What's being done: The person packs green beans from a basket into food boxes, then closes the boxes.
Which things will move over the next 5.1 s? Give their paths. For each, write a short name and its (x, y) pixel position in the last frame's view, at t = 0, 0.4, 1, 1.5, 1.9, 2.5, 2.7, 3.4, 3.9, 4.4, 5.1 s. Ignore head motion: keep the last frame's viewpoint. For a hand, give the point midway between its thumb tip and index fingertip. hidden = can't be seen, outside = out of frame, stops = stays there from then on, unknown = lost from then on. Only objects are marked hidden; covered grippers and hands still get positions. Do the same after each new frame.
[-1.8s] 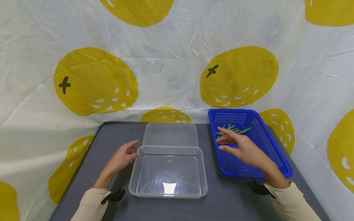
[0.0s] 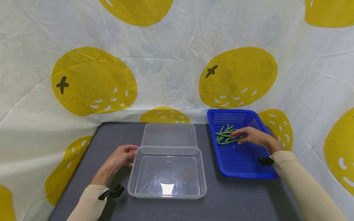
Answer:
green bean: (230, 142) (230, 142) (230, 145) (231, 146) (232, 144) (227, 135) (223, 133) (207, 139) (193, 145) (178, 156) (174, 179)
right hand: (238, 140) (240, 142) (242, 147) (243, 146) (245, 145) (243, 139) (239, 138) (223, 143) (208, 149) (195, 160) (194, 160)

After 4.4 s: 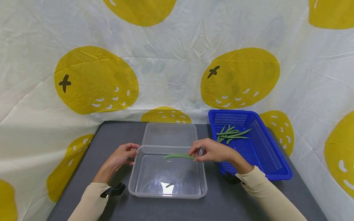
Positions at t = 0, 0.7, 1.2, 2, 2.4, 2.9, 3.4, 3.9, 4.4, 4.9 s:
green bean: (179, 156) (174, 179) stops
green bean: (237, 137) (237, 137) (237, 137) (237, 137) (237, 137) (237, 137) (237, 137) (237, 137) (234, 145) (233, 145)
right hand: (195, 160) (195, 160) (208, 152) (223, 140) (228, 138) (234, 136) (237, 136) (239, 138) (241, 141) (242, 145)

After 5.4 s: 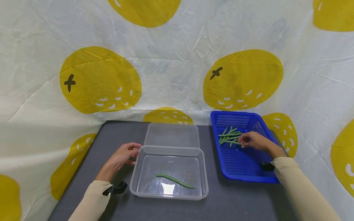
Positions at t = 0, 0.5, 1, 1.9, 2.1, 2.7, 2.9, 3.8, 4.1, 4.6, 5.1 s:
green bean: (233, 142) (233, 141) (228, 139) (209, 143) (204, 145) (190, 151) (185, 154) (181, 173) stops
right hand: (244, 146) (244, 145) (240, 143) (221, 148) (216, 149) (202, 156) (198, 159) (188, 165) (196, 159) (208, 150) (215, 146)

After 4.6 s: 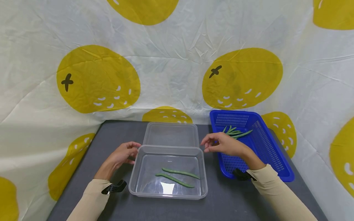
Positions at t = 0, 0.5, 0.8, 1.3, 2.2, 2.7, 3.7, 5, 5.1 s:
right hand: (207, 149) (214, 145) (219, 143) (227, 139) (238, 139) (242, 140) (244, 139) (235, 138) (235, 138)

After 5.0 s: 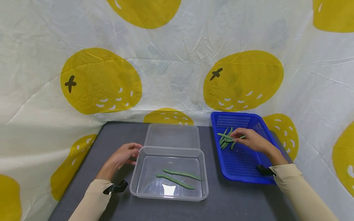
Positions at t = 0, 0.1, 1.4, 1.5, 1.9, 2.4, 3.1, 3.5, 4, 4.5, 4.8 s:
green bean: (228, 137) (227, 137) (209, 140) (207, 141) (200, 143) (193, 148) (180, 157) (182, 178) stops
right hand: (236, 140) (236, 140) (219, 146) (218, 146) (211, 149) (203, 152) (191, 161) (189, 162) (198, 158) (206, 152) (213, 146)

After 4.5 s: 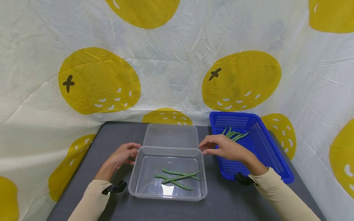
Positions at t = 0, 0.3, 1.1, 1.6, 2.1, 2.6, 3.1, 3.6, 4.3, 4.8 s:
green bean: (238, 138) (238, 138) (238, 138) (238, 138) (238, 138) (238, 138) (238, 138) (239, 149) (232, 151) (230, 145)
right hand: (205, 152) (211, 147) (224, 137) (230, 136) (236, 138) (239, 142) (241, 143) (244, 145) (243, 149) (242, 146)

